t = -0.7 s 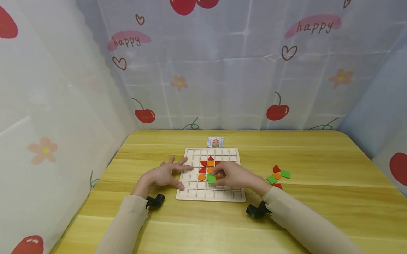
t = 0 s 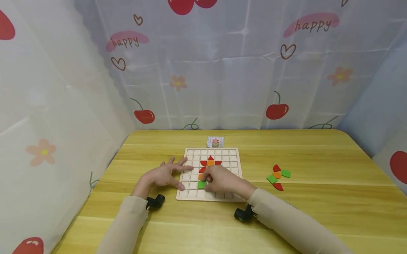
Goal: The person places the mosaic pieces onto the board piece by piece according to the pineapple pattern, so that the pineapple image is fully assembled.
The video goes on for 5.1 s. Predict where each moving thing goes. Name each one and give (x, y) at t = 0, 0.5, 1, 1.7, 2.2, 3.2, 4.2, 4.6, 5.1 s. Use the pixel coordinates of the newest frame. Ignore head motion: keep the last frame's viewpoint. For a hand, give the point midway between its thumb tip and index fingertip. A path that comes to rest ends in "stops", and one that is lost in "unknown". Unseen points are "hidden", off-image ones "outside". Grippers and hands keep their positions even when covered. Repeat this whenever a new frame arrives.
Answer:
orange round tile: (277, 175) (277, 175) (277, 175) hidden hidden (283, 182) (258, 179) (244, 178) (224, 180)
right hand: (206, 186) (206, 184) (222, 180) (251, 176) (275, 176) (284, 183) (260, 181) (247, 180) (227, 181)

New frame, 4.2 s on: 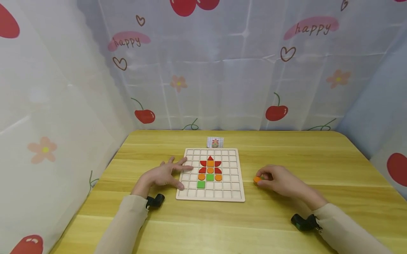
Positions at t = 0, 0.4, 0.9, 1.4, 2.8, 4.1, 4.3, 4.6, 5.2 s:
orange round tile: (258, 179) (244, 178) (224, 180) (209, 184) stops
green square tile: (285, 174) (285, 174) (285, 174) (285, 174) (285, 174) (285, 174) (285, 174) (281, 171) (252, 172)
right hand: (259, 182) (246, 180) (226, 181) (211, 185) (245, 176) (289, 177) (288, 176) (285, 173) (256, 174)

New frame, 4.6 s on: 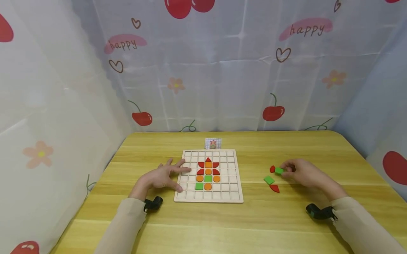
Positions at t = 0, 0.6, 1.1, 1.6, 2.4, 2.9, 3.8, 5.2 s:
green square tile: (279, 171) (250, 173) (225, 183) (217, 186) stops
right hand: (283, 173) (254, 175) (230, 184) (221, 187) (219, 187) (221, 186) (269, 182) (273, 188)

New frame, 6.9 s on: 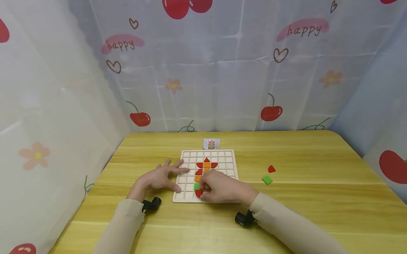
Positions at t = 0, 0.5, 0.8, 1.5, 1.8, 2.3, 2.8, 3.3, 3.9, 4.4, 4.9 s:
green square tile: (267, 180) (267, 180) (267, 180) (267, 180) (267, 180) (267, 180) (267, 180) (266, 180) (253, 179) (233, 181) (216, 187)
right hand: (205, 194) (201, 197) (203, 195) (219, 188) (235, 185) (262, 179) (270, 178) (270, 179) (258, 179) (240, 183) (222, 188)

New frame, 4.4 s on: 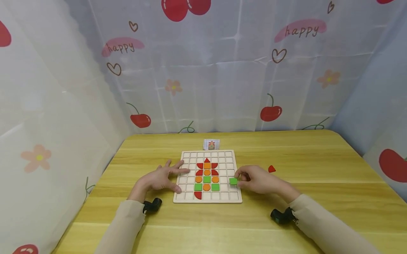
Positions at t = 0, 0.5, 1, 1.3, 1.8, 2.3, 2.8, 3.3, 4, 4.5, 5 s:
green square tile: (233, 181) (216, 187) (206, 194) stops
red quarter-circle tile: (272, 169) (272, 169) (272, 169) (272, 169) (272, 169) (271, 168) (271, 167) (270, 168) (269, 169) (269, 169) (254, 171)
right hand: (240, 183) (222, 188) (213, 194) (212, 195) (228, 186) (251, 176) (272, 168) (273, 169) (270, 170) (269, 172) (256, 174)

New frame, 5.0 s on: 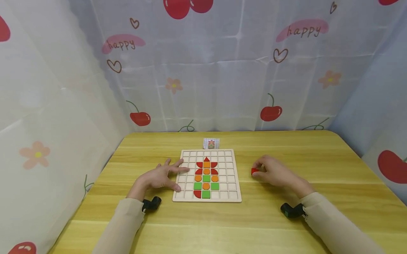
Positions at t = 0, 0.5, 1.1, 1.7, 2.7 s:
red quarter-circle tile: (254, 171) (237, 182) (218, 191) (215, 193) (214, 194)
right hand: (256, 173) (238, 184) (220, 193) stops

